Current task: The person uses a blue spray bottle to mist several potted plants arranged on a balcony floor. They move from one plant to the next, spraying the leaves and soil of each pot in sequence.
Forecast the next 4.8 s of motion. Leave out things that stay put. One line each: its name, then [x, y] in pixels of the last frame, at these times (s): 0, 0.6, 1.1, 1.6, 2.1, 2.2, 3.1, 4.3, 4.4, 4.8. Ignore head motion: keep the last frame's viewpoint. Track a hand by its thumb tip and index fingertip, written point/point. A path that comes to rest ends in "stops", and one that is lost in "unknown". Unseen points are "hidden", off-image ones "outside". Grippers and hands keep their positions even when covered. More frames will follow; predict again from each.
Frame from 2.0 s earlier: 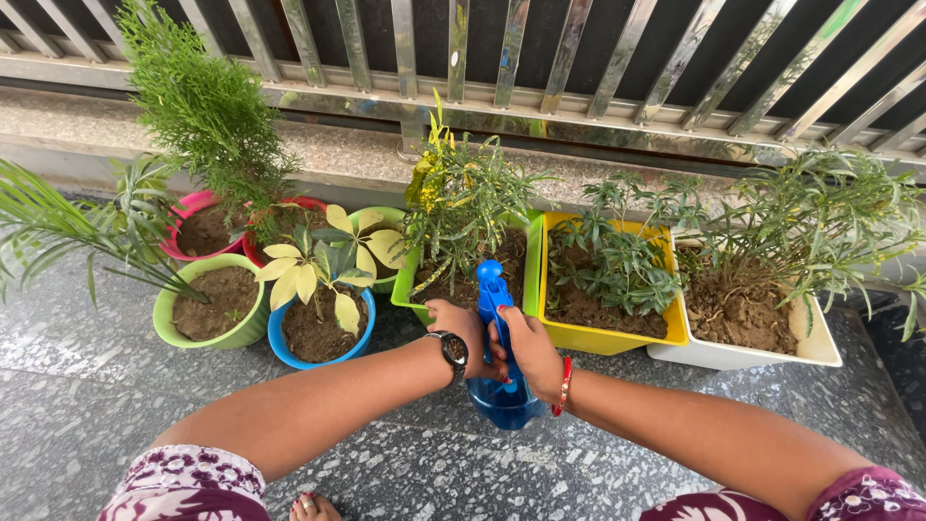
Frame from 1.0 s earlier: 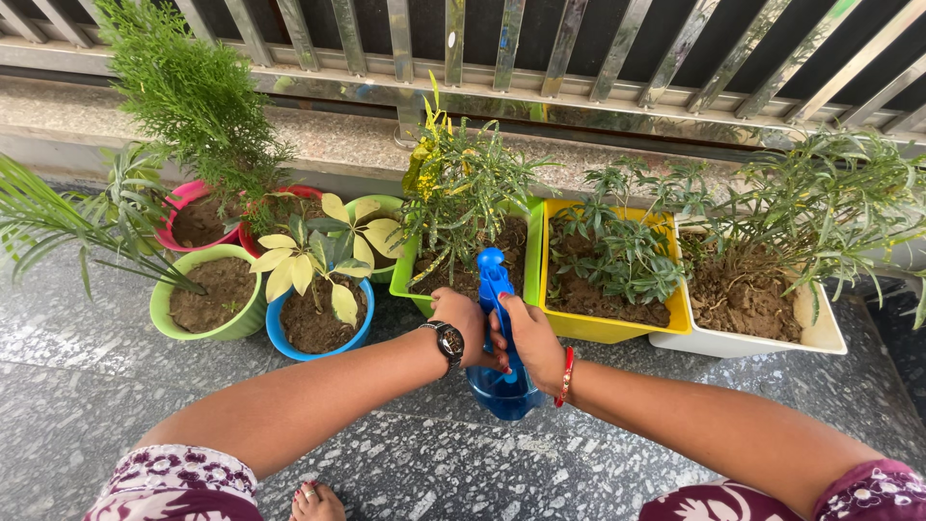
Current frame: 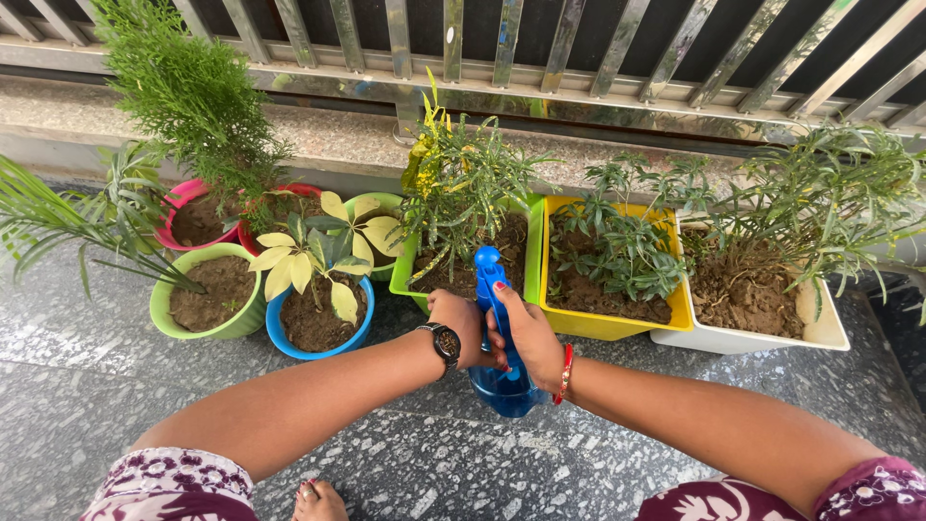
blue spray bottle: [501, 350] [503, 350] [502, 350] [502, 350] [501, 350] [502, 351] [503, 351] [469, 407] [476, 416] [452, 400]
left hand: [496, 373]/[470, 338] [497, 373]/[469, 336] [498, 373]/[468, 336] [498, 372]/[468, 333] [498, 372]/[469, 332] [499, 372]/[468, 332] [499, 370]/[468, 334] [461, 221]/[461, 202] [467, 279]/[463, 261] [430, 232]/[433, 205]
right hand: [502, 285]/[494, 328] [499, 286]/[493, 328] [498, 284]/[491, 329] [496, 285]/[491, 328] [494, 293]/[490, 327] [493, 291]/[490, 327] [496, 284]/[489, 328] [474, 315]/[465, 366] [471, 320]/[464, 368] [460, 329]/[456, 379]

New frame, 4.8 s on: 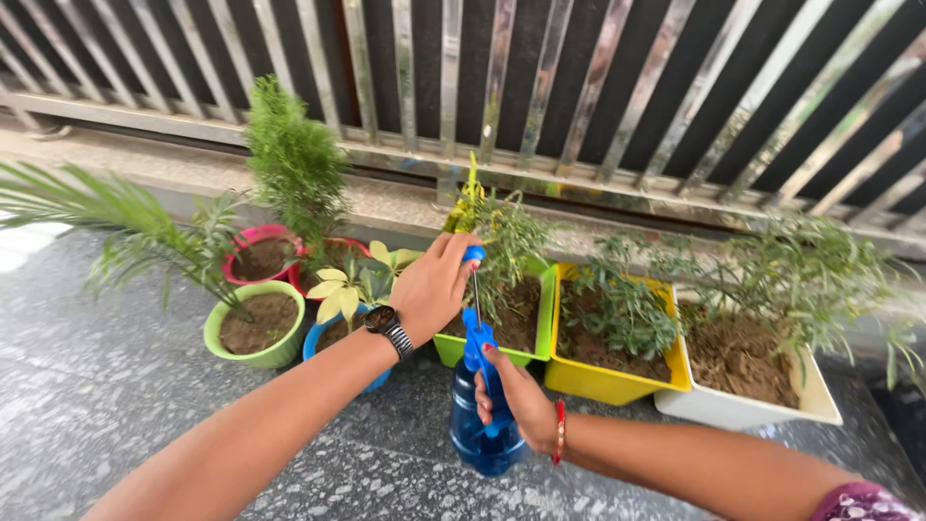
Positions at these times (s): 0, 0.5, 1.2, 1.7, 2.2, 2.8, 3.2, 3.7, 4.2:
blue spray bottle: [483, 398] [484, 403] [448, 384] [448, 398] [397, 430] [360, 428] [359, 428] [371, 430] [370, 428]
left hand: [472, 266]/[474, 248] [473, 316]/[473, 303] [447, 308]/[443, 296] [440, 342]/[435, 315] [384, 411]/[378, 393] [350, 455]/[339, 396] [352, 450]/[341, 408] [374, 452]/[347, 398] [377, 453]/[354, 405]
right hand: [488, 346]/[484, 389] [487, 344]/[481, 379] [459, 332]/[460, 374] [453, 341]/[454, 372] [392, 370]/[390, 407] [342, 390]/[337, 417] [348, 381]/[345, 418] [366, 375]/[362, 413] [367, 372]/[363, 409]

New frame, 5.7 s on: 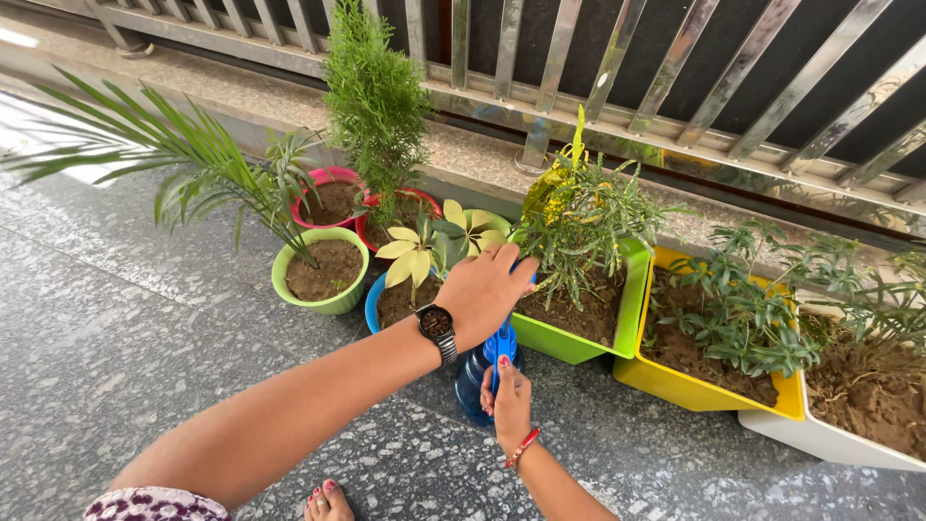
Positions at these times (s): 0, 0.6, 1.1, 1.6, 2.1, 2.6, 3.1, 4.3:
blue spray bottle: [489, 365] [495, 359] [497, 362] [510, 362] [510, 359] [507, 348] [509, 350] [498, 364]
left hand: [527, 293]/[526, 271] [534, 288]/[540, 258] [513, 332]/[524, 307] [501, 357]/[526, 329] [529, 336]/[543, 308] [540, 302]/[562, 274] [524, 325]/[550, 300] [486, 356]/[479, 336]

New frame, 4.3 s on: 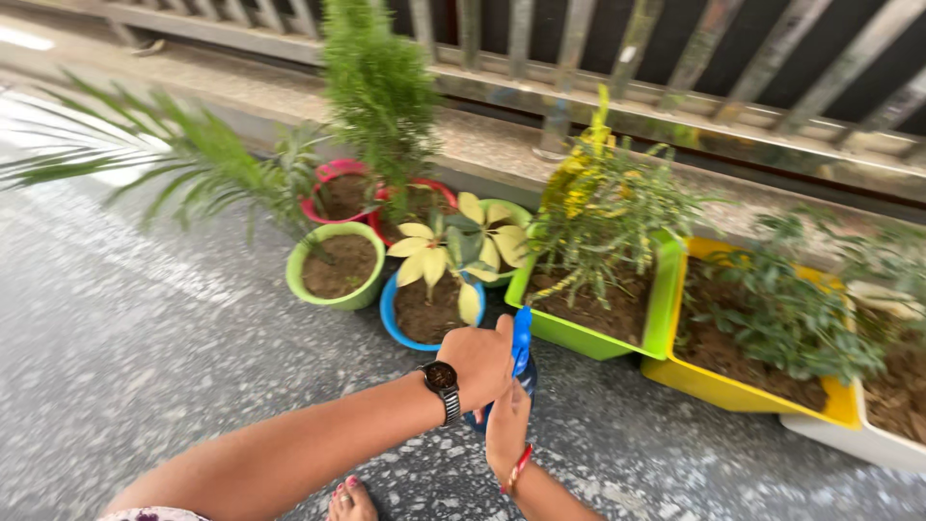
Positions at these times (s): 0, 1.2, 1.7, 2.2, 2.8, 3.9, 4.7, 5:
blue spray bottle: [512, 373] [350, 336] [352, 334] [348, 346] stops
left hand: [498, 367]/[491, 345] [342, 365]/[331, 341] [340, 361]/[326, 324] [345, 363]/[329, 309] stops
right hand: [506, 373]/[484, 391] [329, 304]/[335, 337] [342, 297]/[343, 324] [336, 298]/[335, 330] stops

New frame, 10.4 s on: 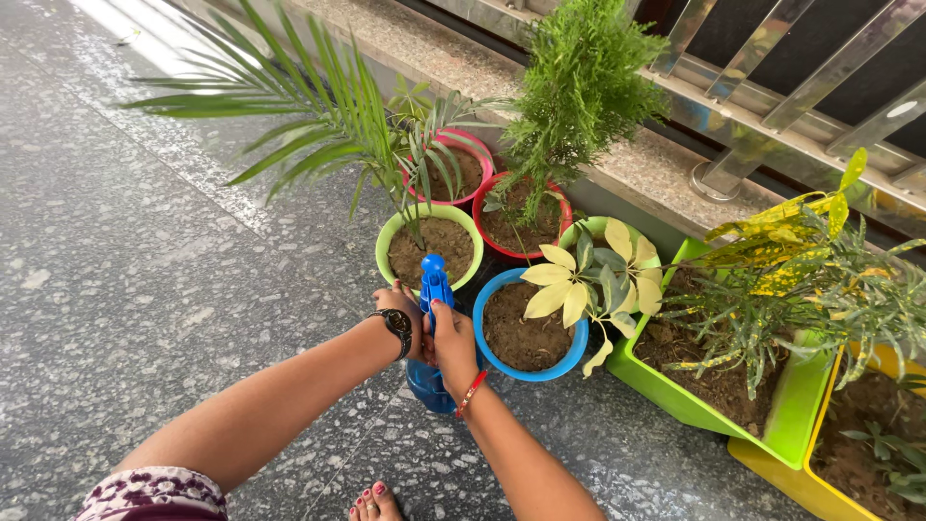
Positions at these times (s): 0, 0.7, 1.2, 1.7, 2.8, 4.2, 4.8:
blue spray bottle: [434, 343] [450, 372] [458, 370] [435, 392] [434, 393] [436, 388] [427, 372]
left hand: [420, 362]/[412, 301] [453, 359]/[442, 324] [459, 378]/[474, 325] [472, 344]/[460, 313] [452, 343]/[452, 304] [467, 344]/[463, 305] [407, 369]/[413, 286]
right hand: [436, 299]/[429, 331] [433, 374]/[418, 389] [438, 380]/[421, 389] [445, 386]/[426, 407] [443, 382]/[423, 406] [448, 377]/[425, 402] [497, 313]/[460, 350]

